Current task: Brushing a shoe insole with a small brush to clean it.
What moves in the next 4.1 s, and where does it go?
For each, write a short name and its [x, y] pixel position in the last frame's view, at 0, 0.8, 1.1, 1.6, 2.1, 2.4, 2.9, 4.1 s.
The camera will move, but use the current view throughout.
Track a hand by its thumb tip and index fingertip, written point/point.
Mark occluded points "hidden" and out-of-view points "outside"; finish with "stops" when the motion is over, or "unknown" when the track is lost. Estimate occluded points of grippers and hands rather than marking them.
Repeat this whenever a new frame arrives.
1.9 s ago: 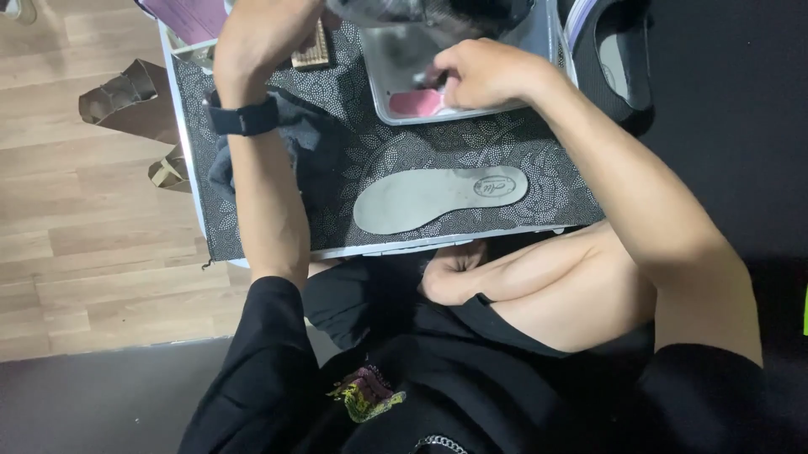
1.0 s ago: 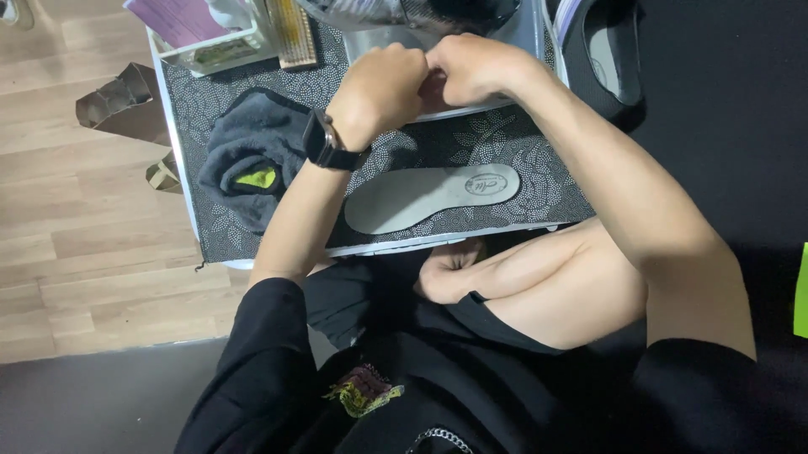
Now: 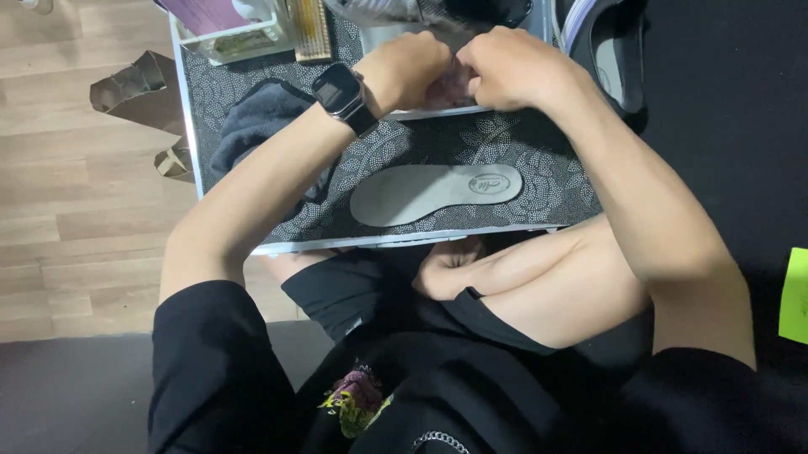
small pink brush: [452, 86] [446, 65] [450, 72] [461, 61] [454, 61] [449, 69] [447, 66] [446, 77]
left hand: [433, 88]/[431, 84] [416, 76]/[408, 58] [431, 66]/[421, 48] [427, 81]/[442, 59] [431, 89]/[435, 61] [418, 82]/[421, 64] [420, 81]/[426, 66] [423, 79]/[419, 82]
right hand: [483, 89]/[474, 91] [490, 66]/[459, 56] [473, 65]/[470, 65] [452, 79]/[465, 42] [447, 80]/[458, 45] [463, 83]/[462, 50] [466, 78]/[480, 71] [481, 69]/[467, 69]

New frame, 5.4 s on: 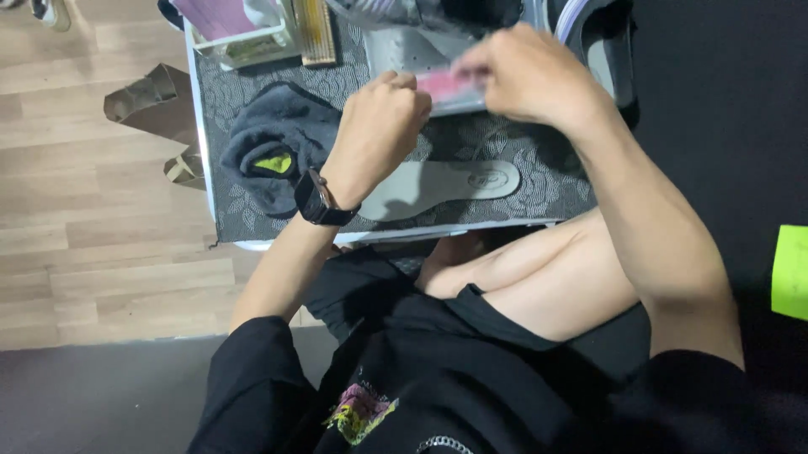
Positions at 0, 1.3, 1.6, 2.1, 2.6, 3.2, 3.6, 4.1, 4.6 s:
small pink brush: [449, 82] [500, 94] [482, 170] [491, 154] [504, 156] [510, 147] [468, 164] [462, 165] [489, 148]
grey shoe insole: [432, 184] [432, 167] [435, 165] [446, 165] [451, 168] [453, 163] [445, 163] stops
left hand: [413, 111]/[410, 115] [375, 174]/[368, 170] [402, 183]/[388, 150] [439, 202]/[421, 157] [435, 207]/[430, 157] [430, 210]/[425, 155] [430, 206]/[422, 151] [429, 204]/[423, 155] [440, 206]/[422, 157]
right hand: [497, 77]/[460, 57] [523, 120]/[508, 87] [489, 194]/[496, 175] [477, 177]/[490, 151] [482, 178]/[495, 153] [491, 181]/[496, 152] [481, 185]/[486, 155] stops

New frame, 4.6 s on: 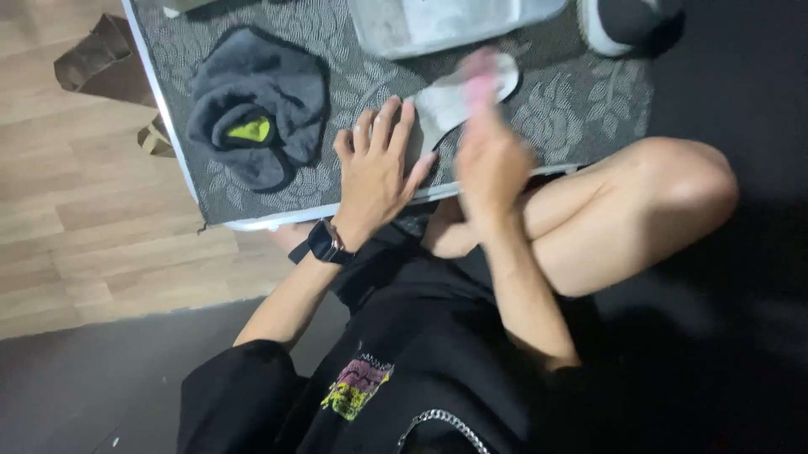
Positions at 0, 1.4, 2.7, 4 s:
small pink brush: [481, 86] [427, 128] [454, 125] [544, 96]
left hand: [432, 159]/[405, 105] [428, 160]/[408, 112] [416, 166]/[398, 144] [392, 175]/[352, 141]
right hand: [473, 127]/[485, 94] [451, 143]/[450, 111] [472, 154]/[480, 108] [534, 133]/[557, 96]

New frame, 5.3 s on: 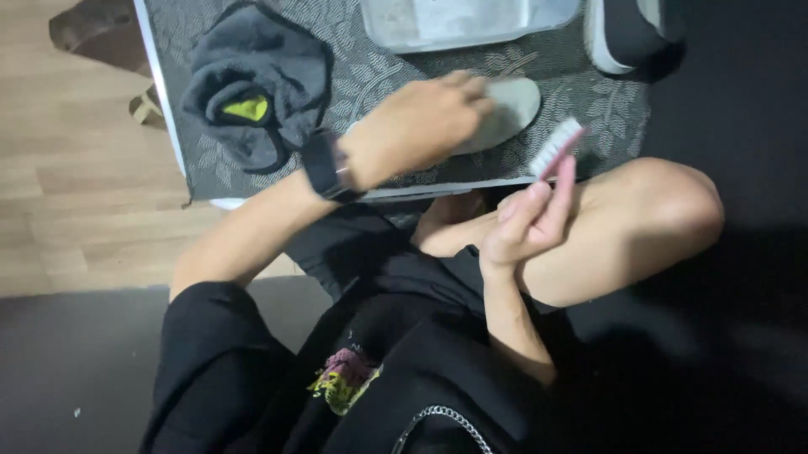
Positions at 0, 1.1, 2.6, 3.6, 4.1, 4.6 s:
small pink brush: [553, 154] [443, 29] [433, 7] [493, 30] [441, 147] [464, 129]
grey shoe insole: [470, 124] [447, 135] [449, 132] [445, 139] [457, 140] [457, 143]
left hand: [460, 117]/[481, 98] [376, 149]/[367, 127] [418, 126]/[402, 67] [392, 167]/[377, 106] [401, 176]/[384, 133] [404, 154]/[379, 142]
right hand: [540, 187]/[570, 158] [466, 35]/[465, 21] [486, 43]/[455, 15] [496, 56]/[500, 42] [448, 172]/[453, 141] [463, 164]/[465, 135]

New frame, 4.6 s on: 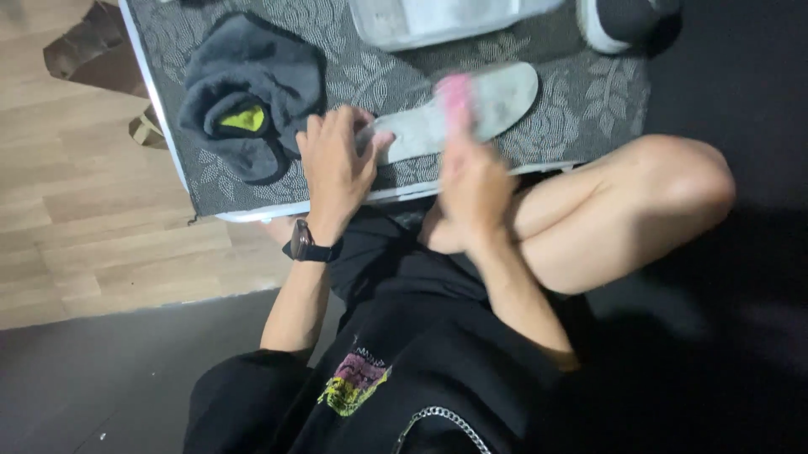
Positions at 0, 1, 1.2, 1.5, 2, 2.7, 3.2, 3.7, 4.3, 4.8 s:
small pink brush: [457, 103] [489, 116] [431, 149] [433, 137] [428, 120] [426, 124] [422, 122] [429, 109] [415, 107] [407, 115]
grey shoe insole: [449, 117] [454, 115] [454, 121] [457, 114] [456, 111] [453, 108] [452, 106] [454, 90] [458, 89] [459, 97]
left hand: [395, 133]/[369, 123] [391, 130]/[372, 137] [390, 125]/[374, 135] [384, 141]/[375, 129] [374, 138]/[365, 118] [374, 120]/[364, 120] [370, 117]/[363, 119] [362, 132]/[350, 102] [364, 132]/[341, 96] [360, 129]/[334, 99]
right hand: [458, 140]/[458, 109] [480, 150]/[486, 113] [443, 174]/[442, 133] [446, 170]/[449, 129] [425, 159]/[419, 126] [428, 150]/[435, 113] [424, 145]/[430, 104] [424, 138]/[432, 103] [407, 133]/[415, 100] [404, 140]/[409, 107]

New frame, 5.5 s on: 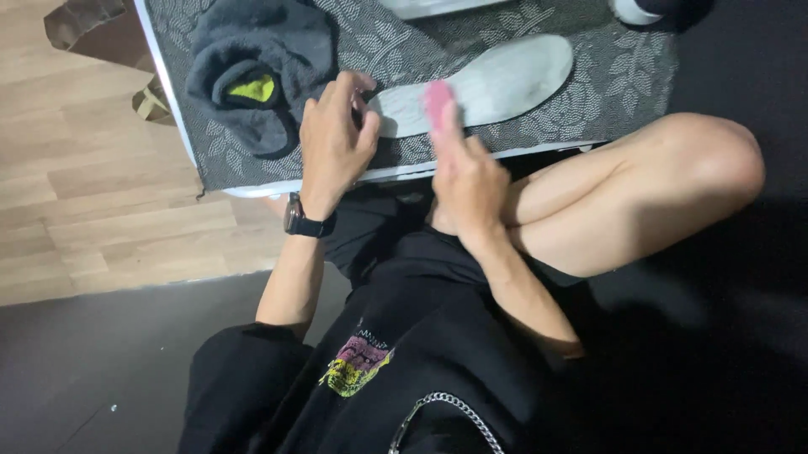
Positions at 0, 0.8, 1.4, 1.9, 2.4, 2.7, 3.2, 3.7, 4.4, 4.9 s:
small pink brush: [441, 111] [502, 67] [442, 91] [459, 67] [510, 44] [503, 65] [513, 92] [509, 94] [471, 96] [464, 67]
grey shoe insole: [472, 93] [462, 107] [437, 98] [434, 96] [443, 96] stops
left hand: [373, 115]/[373, 84] [401, 125]/[380, 133] [376, 132]/[353, 136] [402, 130]/[432, 93] [416, 132]/[430, 95] [436, 147]/[433, 102] [435, 139]/[430, 106] [428, 140]/[431, 105] [436, 133]/[431, 101] [435, 140]/[422, 115]
right hand: [452, 132]/[467, 99] [487, 97]/[493, 69] [459, 113]/[454, 71] [460, 99]/[470, 59] [488, 86]/[496, 48] [485, 106]/[486, 79] [480, 142]/[487, 95] [488, 134]/[498, 98] [484, 128]/[497, 75] [462, 109]/[478, 61]

